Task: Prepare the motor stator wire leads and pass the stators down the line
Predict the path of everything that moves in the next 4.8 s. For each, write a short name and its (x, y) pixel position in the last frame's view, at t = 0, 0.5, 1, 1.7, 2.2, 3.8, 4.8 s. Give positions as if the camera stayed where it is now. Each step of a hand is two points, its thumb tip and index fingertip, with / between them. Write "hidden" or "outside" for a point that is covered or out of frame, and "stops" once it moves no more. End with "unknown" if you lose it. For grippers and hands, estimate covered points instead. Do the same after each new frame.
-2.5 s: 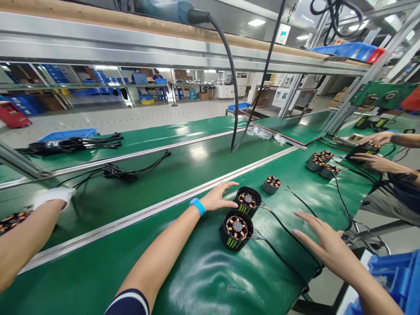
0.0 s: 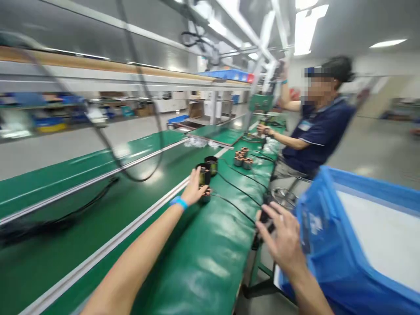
copper-wound stator with cable: (206, 195) (206, 195) (206, 195) (205, 194) (187, 222) (202, 204) (248, 155)
black motor housing with green stripes: hidden outside (383, 254) (185, 238) (189, 238) (200, 210) (248, 157)
left hand: (208, 186)/(203, 166) outside (236, 310)/(215, 248) (191, 259)/(186, 221) (200, 253)/(189, 219) (207, 226)/(199, 198) (207, 179)/(203, 175)

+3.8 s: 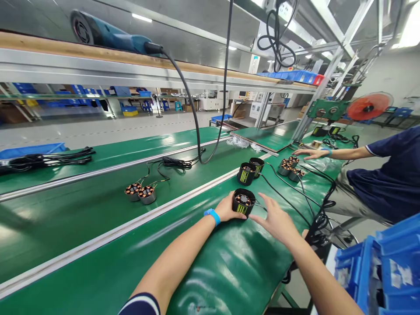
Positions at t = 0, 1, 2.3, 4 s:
black motor housing with stator and cable: (246, 173) (246, 179) (240, 197) (240, 197)
copper-wound stator with cable: (243, 199) (310, 164) hidden hidden
black motor housing with green stripes: (243, 204) (309, 166) (250, 166) hidden
copper-wound stator with bundled cable: (134, 192) (134, 192) (160, 186) (119, 275)
copper-wound stator with bundled cable: (147, 194) (147, 194) (174, 190) hidden
left hand: (246, 221)/(241, 193) (251, 178)/(247, 174) (180, 200)/(177, 191) outside/(143, 312)
right hand: (253, 213)/(261, 195) (296, 166)/(315, 153) (195, 220)/(198, 202) unknown

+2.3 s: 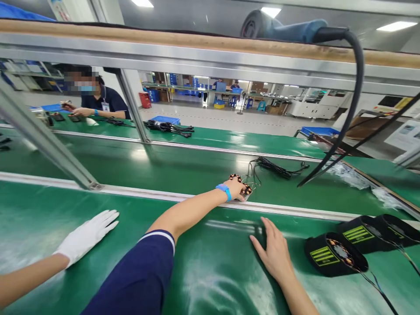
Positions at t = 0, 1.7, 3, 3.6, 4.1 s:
copper-wound stator with bundled cable: (235, 180) (190, 234) (191, 232) (186, 234) (186, 234)
copper-wound stator with bundled cable: (245, 192) hidden (185, 265) (186, 267) (183, 260)
left hand: (245, 203)/(244, 192) (192, 280)/(197, 282) (191, 243)/(195, 247) (172, 292)/(181, 268) (183, 294)/(189, 246)

